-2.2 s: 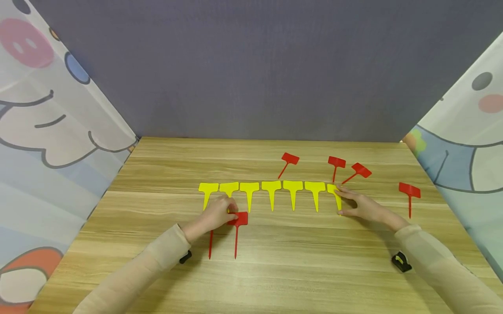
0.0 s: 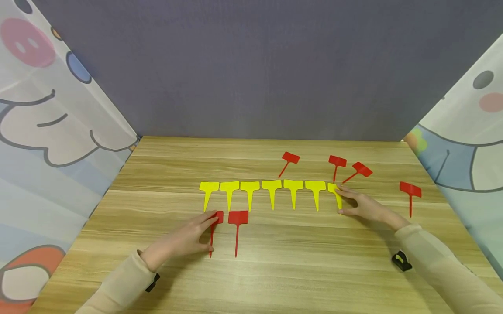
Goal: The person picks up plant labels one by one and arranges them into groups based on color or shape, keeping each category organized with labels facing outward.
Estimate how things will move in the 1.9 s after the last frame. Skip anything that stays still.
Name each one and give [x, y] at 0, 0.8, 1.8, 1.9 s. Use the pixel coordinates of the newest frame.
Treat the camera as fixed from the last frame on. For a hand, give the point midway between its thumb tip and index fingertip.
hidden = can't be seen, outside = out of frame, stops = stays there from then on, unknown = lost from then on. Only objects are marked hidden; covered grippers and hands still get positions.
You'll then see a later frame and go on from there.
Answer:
right hand: [340, 204] [340, 199] [315, 171] [311, 169]

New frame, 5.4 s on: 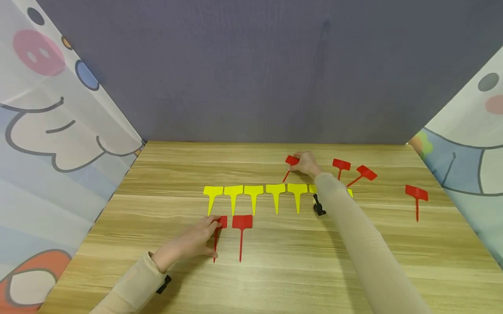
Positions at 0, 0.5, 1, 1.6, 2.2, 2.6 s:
right hand: [292, 161] [292, 162] [292, 163] [293, 161] [301, 153] [303, 149]

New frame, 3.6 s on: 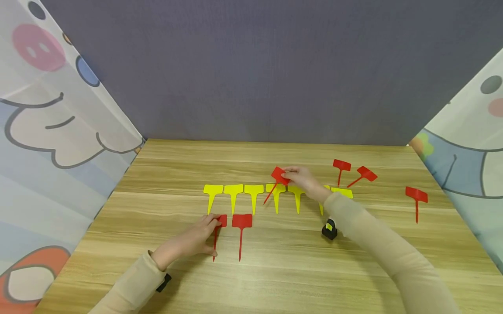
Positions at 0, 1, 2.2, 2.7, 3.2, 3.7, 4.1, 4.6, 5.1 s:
red T-shaped plant label: [279, 179] [265, 214] [264, 224] stops
right hand: [282, 174] [264, 209] [262, 223] [261, 225] [262, 226] [261, 225] [268, 217] [281, 203] [299, 187]

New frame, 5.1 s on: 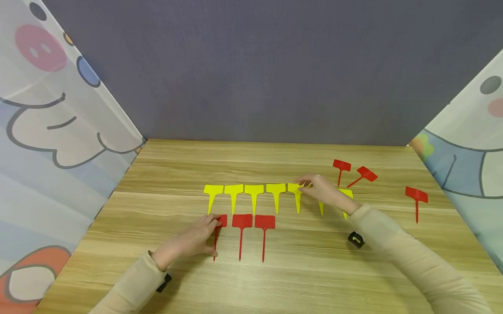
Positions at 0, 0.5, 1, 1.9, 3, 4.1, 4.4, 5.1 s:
right hand: [299, 187] [318, 176] [331, 168] [339, 163] [345, 164] stops

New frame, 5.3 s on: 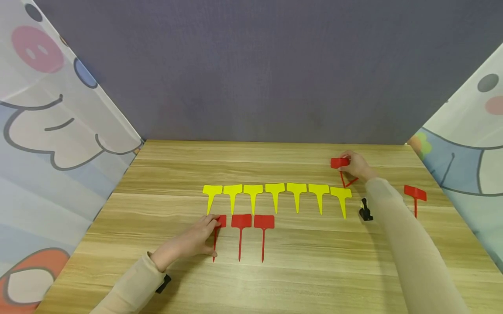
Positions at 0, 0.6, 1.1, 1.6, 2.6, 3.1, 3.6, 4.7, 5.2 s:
red T-shaped plant label: [340, 165] [339, 164] [340, 159] [341, 153] [321, 163] [311, 173] [304, 184] [294, 208] [291, 216]
right hand: [344, 163] [344, 161] [345, 156] [347, 147] [325, 156] [314, 166] [306, 179] [297, 204] [294, 212]

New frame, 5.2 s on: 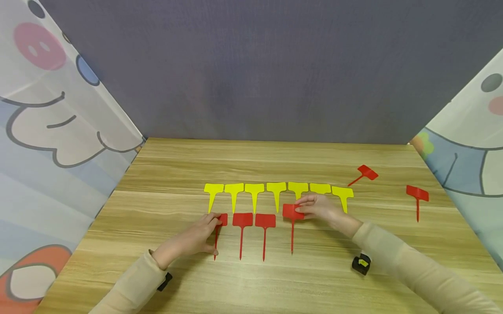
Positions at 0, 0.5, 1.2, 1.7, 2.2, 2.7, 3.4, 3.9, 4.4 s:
red T-shaped plant label: [293, 215] [293, 220] [291, 223] stops
right hand: [296, 211] [296, 216] [294, 220] [292, 221] [290, 222] [290, 223] [292, 219] [310, 202] [331, 190]

